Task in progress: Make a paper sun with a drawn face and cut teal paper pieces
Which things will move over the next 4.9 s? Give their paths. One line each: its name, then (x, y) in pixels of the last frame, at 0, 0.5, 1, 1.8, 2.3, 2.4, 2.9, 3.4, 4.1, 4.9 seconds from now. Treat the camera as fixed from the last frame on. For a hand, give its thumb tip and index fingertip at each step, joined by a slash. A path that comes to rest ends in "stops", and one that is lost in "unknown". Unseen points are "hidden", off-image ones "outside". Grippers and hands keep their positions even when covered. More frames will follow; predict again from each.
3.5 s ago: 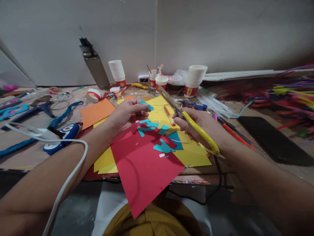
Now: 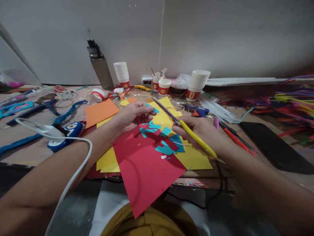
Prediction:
small teal paper strip: (152, 108) (152, 105) (151, 103) (153, 104) (153, 104) (153, 104) (153, 104) (154, 107) (155, 108) (167, 145)
left hand: (153, 109)/(151, 110) (155, 107)/(149, 105) (154, 103)/(148, 106) (155, 105)/(153, 107) (153, 104)/(152, 107) (153, 104)/(152, 107) (154, 104)/(152, 107) (156, 106)/(153, 110) (155, 107)/(154, 111) (171, 137)/(164, 138)
right hand: (172, 131)/(179, 134) (173, 127)/(177, 129) (171, 131)/(175, 131) (171, 132)/(177, 135) (171, 132)/(176, 134) (171, 132)/(175, 134) (171, 132)/(178, 136) (171, 134)/(178, 136) (169, 135)/(180, 138) (175, 122)/(181, 128)

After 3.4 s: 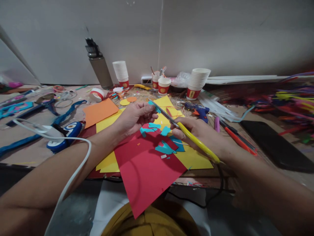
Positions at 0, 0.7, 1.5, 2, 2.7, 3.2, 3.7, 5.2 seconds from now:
yellow-handled scissors: (180, 125) (181, 127) (186, 118) (185, 119) (183, 119) (183, 119) stops
small teal paper strip: (154, 106) (154, 107) (167, 144) hidden hidden hidden hidden hidden
narrow teal paper strip: hidden hidden hidden hidden hidden (151, 123) (150, 115) (146, 108)
left hand: (156, 106)/(153, 109) (155, 107)/(153, 110) (170, 137)/(163, 138) (163, 138)/(158, 138) (145, 132)/(146, 131) (149, 126)/(148, 125) (151, 118)/(146, 117) (150, 112)/(142, 111)
right hand: (171, 134)/(178, 136) (168, 134)/(179, 138) (175, 121)/(181, 127) (173, 123)/(181, 128) (173, 125)/(178, 127) (173, 124)/(179, 127) (173, 125)/(179, 128) (172, 127)/(183, 132)

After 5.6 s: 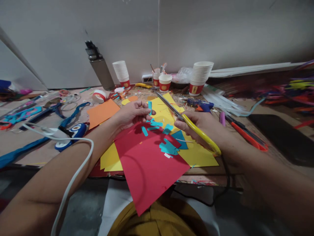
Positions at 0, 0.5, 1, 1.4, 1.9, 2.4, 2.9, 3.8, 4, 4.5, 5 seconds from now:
yellow-handled scissors: (184, 118) (184, 118) (186, 115) (190, 108) (186, 113) (184, 115) (185, 113) (186, 113) (186, 112) (187, 113) (186, 118)
narrow teal paper strip: (150, 108) (151, 110) (146, 107) (146, 108) (148, 109) (142, 117) hidden hidden hidden hidden hidden
left hand: (153, 112)/(147, 109) (153, 109)/(147, 111) (149, 107)/(143, 108) (149, 107)/(145, 106) (151, 108)/(145, 109) (145, 118)/(140, 119) (151, 118)/(154, 117) (154, 124)/(153, 124) (153, 123)/(152, 123) (149, 119)/(149, 119) (153, 119)/(152, 118)
right hand: (174, 124)/(183, 128) (174, 124)/(182, 128) (175, 121)/(182, 126) (181, 113)/(181, 115) (176, 119)/(180, 121) (175, 121)/(181, 123) (176, 119)/(183, 123) (177, 119)/(181, 121) (176, 118)/(182, 122) (178, 118)/(182, 121) (184, 121)/(186, 115)

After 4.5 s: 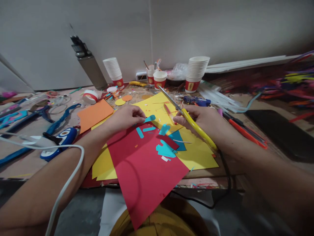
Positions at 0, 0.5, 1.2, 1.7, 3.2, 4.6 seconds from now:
yellow-handled scissors: (184, 113) (183, 118) (182, 118) (178, 116) stops
teal paper scrap: (150, 119) (152, 118) hidden hidden (141, 121) hidden
bunch of teal paper strips: (165, 151) (165, 151) (165, 151) (165, 151) (163, 151) (163, 116)
left hand: (145, 120)/(144, 119) (148, 120)/(148, 118) (160, 126)/(160, 128) (152, 118)/(151, 120) (144, 106)/(143, 108) (164, 121)/(156, 121)
right hand: (174, 118)/(179, 120) (181, 121)/(183, 114) (185, 123)/(186, 112) (175, 125)/(176, 125) (168, 151)/(171, 151) (163, 115)/(172, 121)

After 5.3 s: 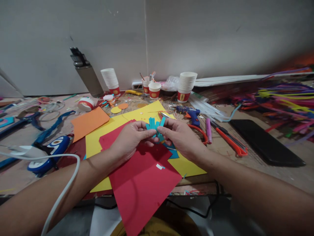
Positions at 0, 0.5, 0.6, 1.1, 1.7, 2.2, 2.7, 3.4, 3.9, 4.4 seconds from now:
left hand: (158, 131)/(151, 131) (157, 128)/(152, 129) (156, 128)/(152, 128) (157, 130)/(151, 129) (156, 130)/(147, 127) (157, 129)/(147, 128) (158, 130)/(147, 128) (160, 136)/(159, 134) (160, 130)/(157, 121) (161, 130)/(163, 127)
right hand: (155, 128)/(158, 130) (158, 126)/(161, 129) (158, 126)/(161, 129) (158, 125)/(161, 128) (158, 125)/(161, 128) (158, 126)/(160, 129) (158, 126)/(160, 129) (157, 131)/(156, 136) (157, 133)/(156, 137) (156, 133)/(155, 138)

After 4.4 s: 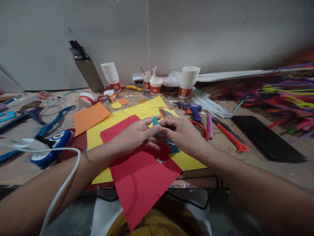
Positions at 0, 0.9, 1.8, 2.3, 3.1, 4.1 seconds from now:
bunch of teal paper strips: (156, 124) (148, 159) stops
wide teal paper piece: hidden (160, 134) (161, 133) (155, 119) (156, 120) (124, 96)
left hand: (162, 125)/(165, 122) (148, 119)/(145, 126) (154, 123)/(156, 124) (157, 122)/(155, 126) (158, 122)/(156, 125) (128, 97)/(129, 98)
right hand: (158, 128)/(156, 133) (163, 128)/(159, 127) (167, 131)/(164, 133) (156, 120)/(161, 122) (158, 120)/(160, 120) (149, 127)/(148, 126)

